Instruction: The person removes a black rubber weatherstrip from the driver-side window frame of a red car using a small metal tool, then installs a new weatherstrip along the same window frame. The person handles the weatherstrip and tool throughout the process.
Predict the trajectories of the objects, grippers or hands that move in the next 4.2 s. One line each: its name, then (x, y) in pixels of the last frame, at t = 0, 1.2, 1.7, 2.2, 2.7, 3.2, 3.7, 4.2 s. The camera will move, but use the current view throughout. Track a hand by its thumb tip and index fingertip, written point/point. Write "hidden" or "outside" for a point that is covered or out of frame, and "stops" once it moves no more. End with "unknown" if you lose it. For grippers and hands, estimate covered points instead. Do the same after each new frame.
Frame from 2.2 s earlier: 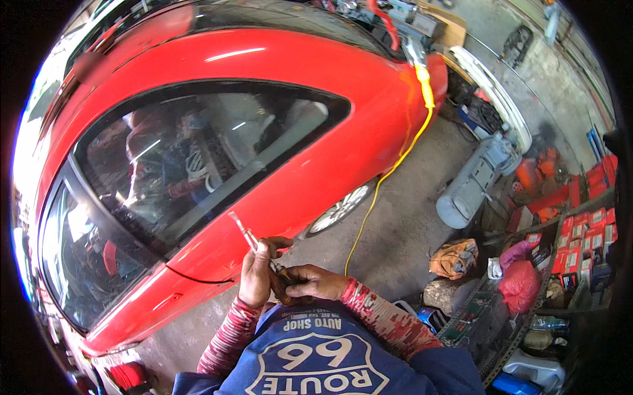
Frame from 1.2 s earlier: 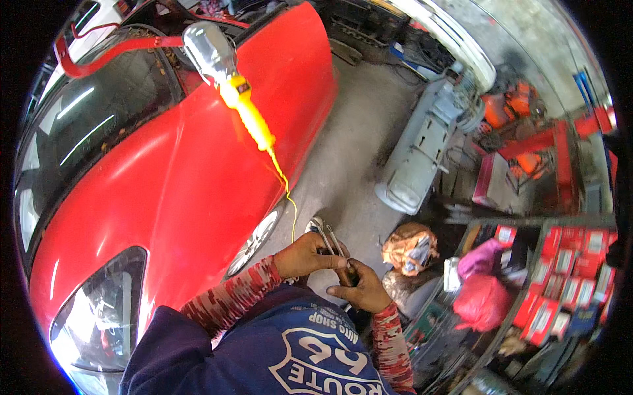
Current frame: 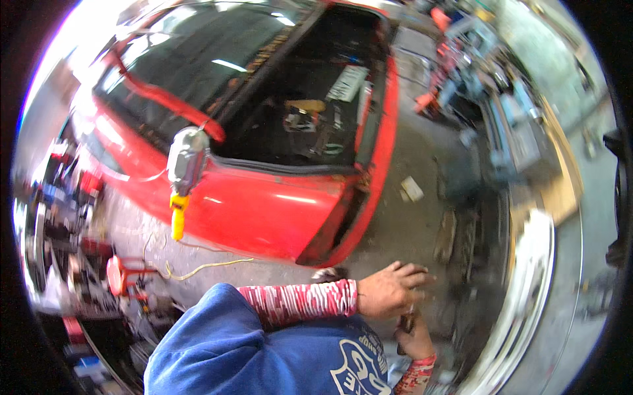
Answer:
flat metal scraper with dark handle: (408, 314) (452, 149) (437, 138) (403, 117) (386, 122) (369, 117) (293, 142) (303, 143)
screwdriver with brown handle: (405, 318) (453, 153) (440, 144) (410, 113) (389, 101) (365, 93) (340, 120) (339, 127)
left hand: (405, 312)/(427, 298) (430, 147)/(424, 148) (406, 140)/(402, 144) (406, 135)/(395, 136) (394, 141)/(384, 142) (377, 132)/(366, 140) (305, 155)/(300, 162) (312, 156)/(310, 161)
right hand: (396, 330)/(401, 316) (464, 158)/(445, 156) (455, 146)/(436, 145) (418, 127)/(397, 120) (385, 100)/(380, 101) (358, 90)/(362, 95) (336, 133)/(340, 136) (311, 133)/(312, 136)

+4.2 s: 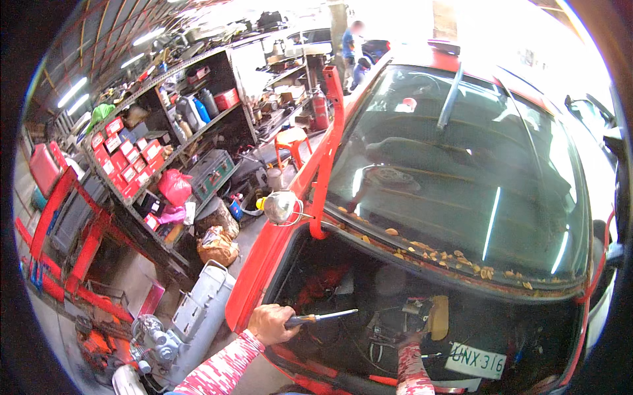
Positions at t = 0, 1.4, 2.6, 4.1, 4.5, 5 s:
flat metal scraper with dark handle: (316, 317) (321, 314) (414, 357) hidden hidden hidden
left hand: (299, 324)/(289, 320) (303, 320)/(289, 312) (416, 368)/(408, 360) unknown
right hand: (409, 327)/(405, 328) outside unknown

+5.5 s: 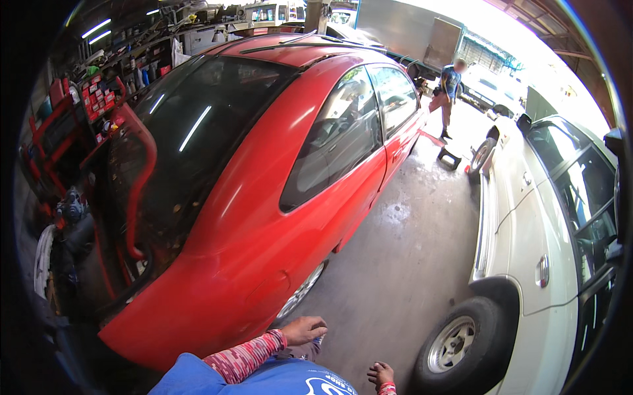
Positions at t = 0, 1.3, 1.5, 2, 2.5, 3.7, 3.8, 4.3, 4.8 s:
long black rubber weatherstrip: (289, 42) (289, 42) (294, 39) (300, 23) (387, 61) (441, 183) (440, 185) (428, 187) (430, 193)
left hand: (326, 329)/(325, 327) (289, 35)/(279, 33) (274, 43)/(264, 40) (289, 27)/(280, 25) (365, 77)/(356, 72) (437, 174)/(428, 177) (436, 176)/(429, 180) (429, 169)/(425, 163) (428, 172)/(425, 176)
right hand: (377, 364)/(376, 363) (416, 212)/(415, 215) (414, 236)/(414, 240) (421, 148)/(425, 147) (435, 64)/(420, 63) (471, 158)/(465, 158) (470, 159)/(465, 159) (463, 166)/(458, 166) (458, 177)/(454, 177)

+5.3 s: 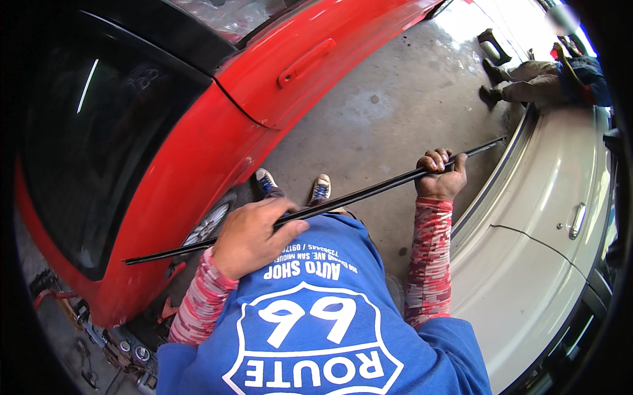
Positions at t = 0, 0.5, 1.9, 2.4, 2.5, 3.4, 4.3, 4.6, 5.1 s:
long black rubber weatherstrip: (331, 205) (321, 208) (321, 202) (315, 203) (313, 203) (327, 187) (333, 181) (329, 183) (329, 186)
left hand: (305, 223)/(294, 217) (310, 208)/(299, 220) (314, 203)/(315, 196) (303, 205)/(301, 204) (304, 203)/(300, 204) (286, 202)/(282, 217) (276, 218)/(273, 212) stops
right hand: (465, 155)/(451, 153) (441, 148)/(425, 152) (348, 189)/(344, 176) (339, 191)/(334, 175) (341, 190)/(334, 175) (405, 150)/(389, 142) (409, 150)/(385, 142) (404, 152)/(380, 142) (403, 155)/(379, 145)

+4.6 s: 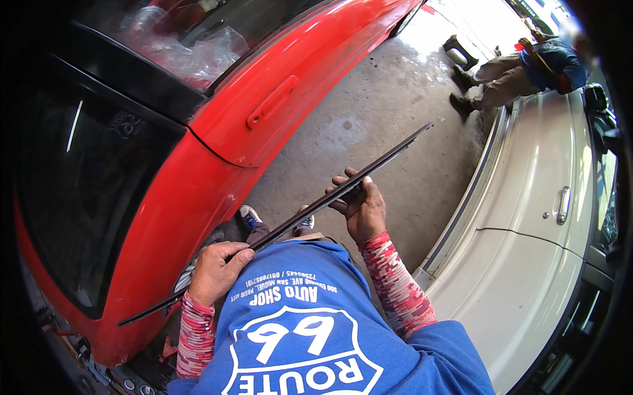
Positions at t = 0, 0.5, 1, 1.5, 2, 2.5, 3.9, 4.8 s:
long black rubber weatherstrip: (300, 216) (300, 219) (297, 222) (265, 254) (243, 263) (248, 257) (337, 155) (267, 224)
left hand: (251, 254)/(250, 252) (253, 254)/(250, 250) (255, 259)/(252, 254) (252, 275)/(243, 261) (225, 281)/(217, 265) (229, 275)/(222, 259) (260, 235)/(250, 230) (233, 253)/(232, 245)
right hand: (369, 177)/(346, 171) (368, 180)/(346, 173) (374, 177)/(348, 170) (381, 179)/(359, 183) (389, 179)/(367, 181) (392, 178)/(372, 181) (307, 171)/(306, 170) (376, 159)/(367, 159)

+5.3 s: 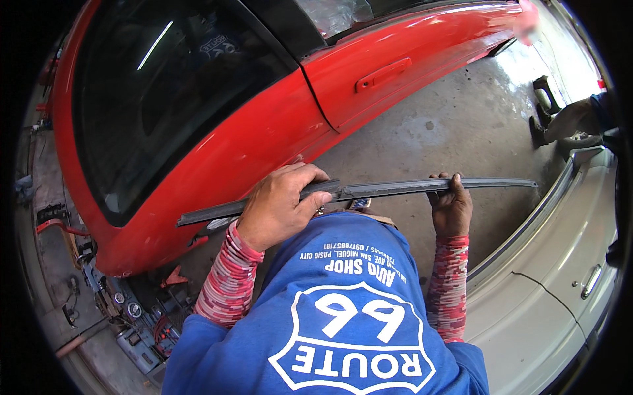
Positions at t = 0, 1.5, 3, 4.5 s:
long black rubber weatherstrip: (358, 192) (374, 197) (357, 204) (345, 191)
left hand: (325, 195)/(323, 182) (310, 203)/(310, 192) (306, 207)/(305, 194) (331, 184)/(333, 176)
right hand: (458, 177)/(456, 173) (486, 187)/(487, 179) (477, 191)/(474, 182) (378, 208)/(375, 191)

